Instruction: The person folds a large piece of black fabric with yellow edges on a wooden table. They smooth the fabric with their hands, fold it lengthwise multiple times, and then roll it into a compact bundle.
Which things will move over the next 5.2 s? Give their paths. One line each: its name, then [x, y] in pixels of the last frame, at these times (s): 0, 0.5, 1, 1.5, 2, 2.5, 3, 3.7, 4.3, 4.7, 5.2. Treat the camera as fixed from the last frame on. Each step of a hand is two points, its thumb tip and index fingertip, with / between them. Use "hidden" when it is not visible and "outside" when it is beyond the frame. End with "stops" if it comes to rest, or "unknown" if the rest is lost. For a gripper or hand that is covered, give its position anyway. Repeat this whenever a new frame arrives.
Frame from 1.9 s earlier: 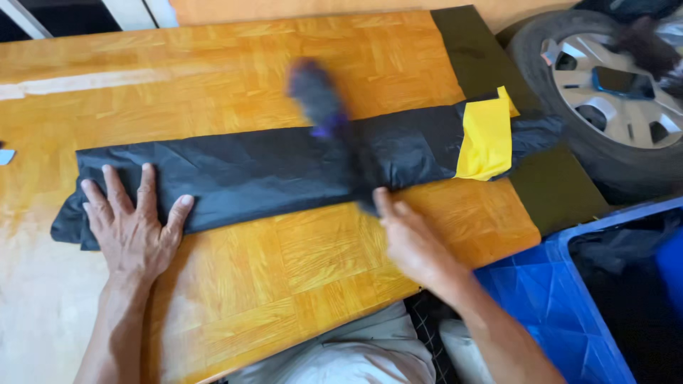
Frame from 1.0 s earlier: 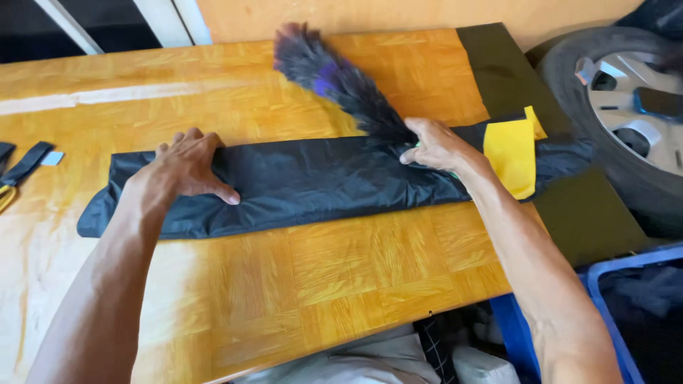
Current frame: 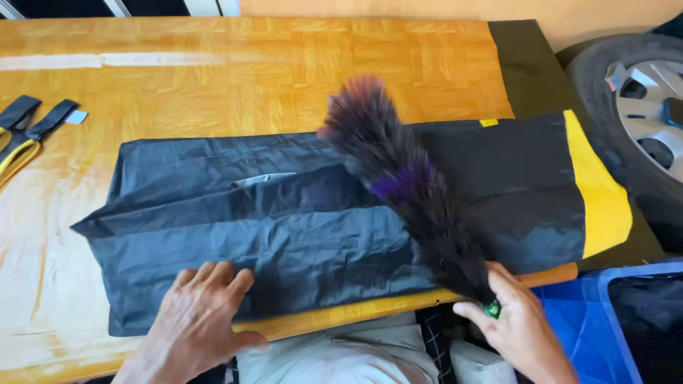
black fabric with yellow trim: [347, 222] [356, 218] [343, 219] [349, 178] [357, 175] [357, 175] [357, 175] [357, 175] [357, 175] [368, 170] [367, 167]
black and purple feather duster with green handle: [418, 205] [347, 235] [532, 176] [426, 160] [185, 211] [459, 149] [374, 189] [187, 213] [470, 133] [466, 128] [463, 126]
left hand: [262, 350]/[243, 292] [296, 275]/[273, 221] [302, 299]/[290, 220] [312, 254]/[306, 200] [208, 224]/[170, 201] [247, 229]/[205, 186] [246, 231]/[205, 187] [214, 226]/[152, 186] [202, 182]/[152, 162] [154, 84]/[149, 102] [155, 97]/[138, 92]
right hand: [456, 305]/[464, 267] [442, 318]/[402, 270] [498, 268]/[548, 227] [452, 235]/[469, 198] [303, 265]/[257, 237] [498, 228]/[482, 188] [448, 269]/[416, 224] [295, 264]/[254, 236] [488, 196]/[484, 167] [460, 193]/[485, 165] [457, 192]/[483, 165]

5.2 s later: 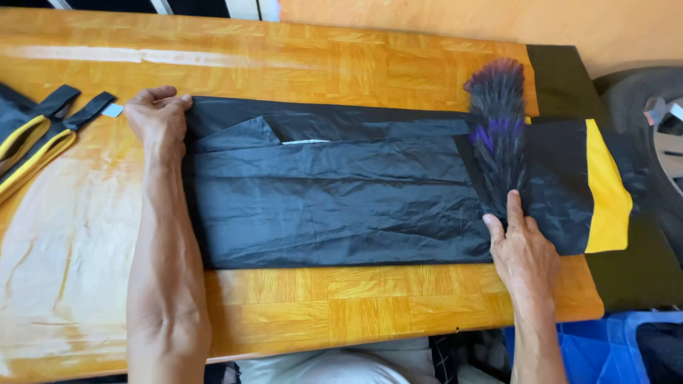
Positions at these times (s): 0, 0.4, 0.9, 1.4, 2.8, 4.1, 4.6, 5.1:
black fabric with yellow trim: [400, 187] [401, 189] [401, 189] [401, 189] [405, 184] [387, 181] [392, 180] [379, 184]
black and purple feather duster with green handle: [501, 153] [513, 153] [602, 181] [649, 200] outside stops
left hand: [191, 96]/[176, 91] [331, 137]/[319, 108] [331, 185]/[318, 140] stops
right hand: [487, 218]/[515, 192] [511, 225]/[517, 194] [608, 261]/[605, 218] [610, 274]/[630, 233] [552, 230]/[561, 219] [624, 194]/[627, 194] [650, 178]/[669, 176] [523, 158]/[541, 143]

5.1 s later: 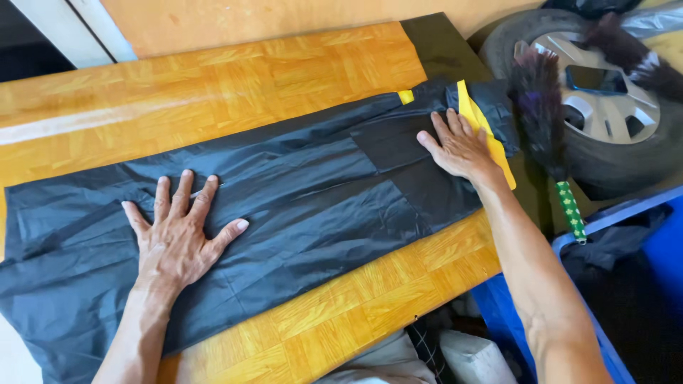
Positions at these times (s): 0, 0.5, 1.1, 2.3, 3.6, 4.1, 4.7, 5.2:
right hand: [421, 134]/[435, 114] [352, 131]/[368, 101] [382, 99]/[390, 88] [335, 144]/[337, 110] [276, 228]/[271, 174] [368, 153]/[380, 125] [340, 253]/[343, 194] [402, 199]/[426, 174]

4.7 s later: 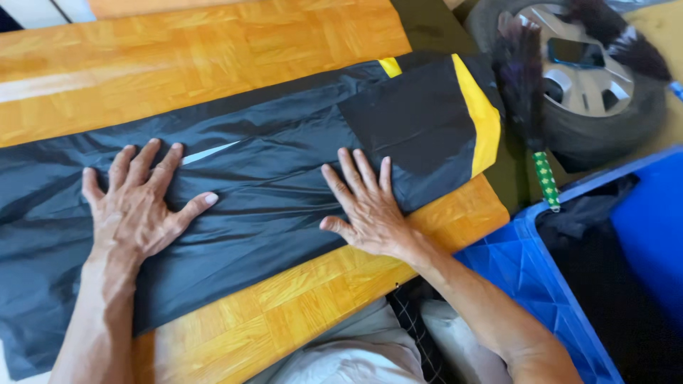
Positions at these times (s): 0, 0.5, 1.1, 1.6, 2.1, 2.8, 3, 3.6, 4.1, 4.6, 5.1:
black fabric with yellow trim: [256, 192] [256, 192] [256, 192] [256, 192] [256, 192] [256, 192] [256, 192] [256, 192] [256, 192] [256, 192] [274, 182]
left hand: [212, 199]/[180, 147] [215, 199]/[181, 147] [189, 176]/[168, 145] [199, 183]/[163, 142] [172, 185]/[110, 146] [171, 185]/[114, 142] [171, 186]/[115, 145] [174, 188]/[118, 142] [206, 176]/[157, 132] [79, 134]/[36, 128] outside
right hand: [322, 226]/[324, 167] [384, 171]/[409, 146] [212, 193]/[197, 160] [207, 203]/[201, 158] [198, 201]/[191, 144] [169, 150]/[188, 104] [229, 113]/[256, 77] [213, 146]/[217, 86] [208, 165]/[212, 112] [203, 164]/[212, 114] [209, 167]/[213, 113]

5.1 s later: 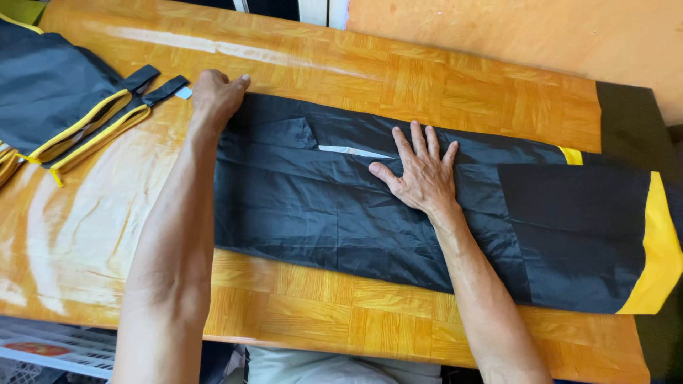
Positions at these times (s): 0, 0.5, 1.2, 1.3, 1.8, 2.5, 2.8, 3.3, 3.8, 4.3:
black fabric with yellow trim: [435, 208] [438, 205] [433, 209] [430, 208] [428, 209] [428, 209] [428, 209] [426, 210] [426, 212] [420, 206]
left hand: [248, 78]/[227, 95] [245, 85]/[227, 80] [336, 136]/[322, 120] [336, 146]/[320, 121] [340, 144]/[320, 124] [352, 161]/[335, 122] [355, 217]/[340, 172] [195, 214]/[190, 204] [188, 215]/[184, 206] [244, 210]/[244, 174]
right hand: [372, 167]/[395, 128] [370, 165]/[395, 130] [370, 170]/[396, 130] [372, 166]/[399, 123] [354, 203]/[370, 161] [344, 215]/[363, 167] [349, 220]/[360, 167] [341, 216]/[361, 168] stops

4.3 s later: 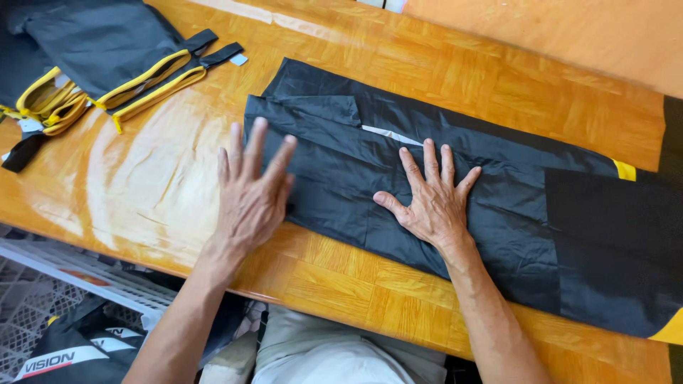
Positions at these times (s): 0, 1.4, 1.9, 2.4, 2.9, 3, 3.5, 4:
black fabric with yellow trim: [464, 201] [464, 201] [433, 191] [433, 195] [472, 193] stops
left hand: [287, 176]/[293, 141] [377, 177]/[384, 129] [375, 179]/[380, 130] [379, 178]/[383, 130] [378, 179]/[383, 131] [380, 176]/[384, 128] [341, 122]/[326, 91] [389, 170]/[383, 129]
right hand: [376, 196]/[403, 152] [411, 229]/[445, 170] [556, 274]/[607, 254] [628, 305]/[673, 305] [443, 179]/[478, 132] [451, 180]/[479, 143] stops

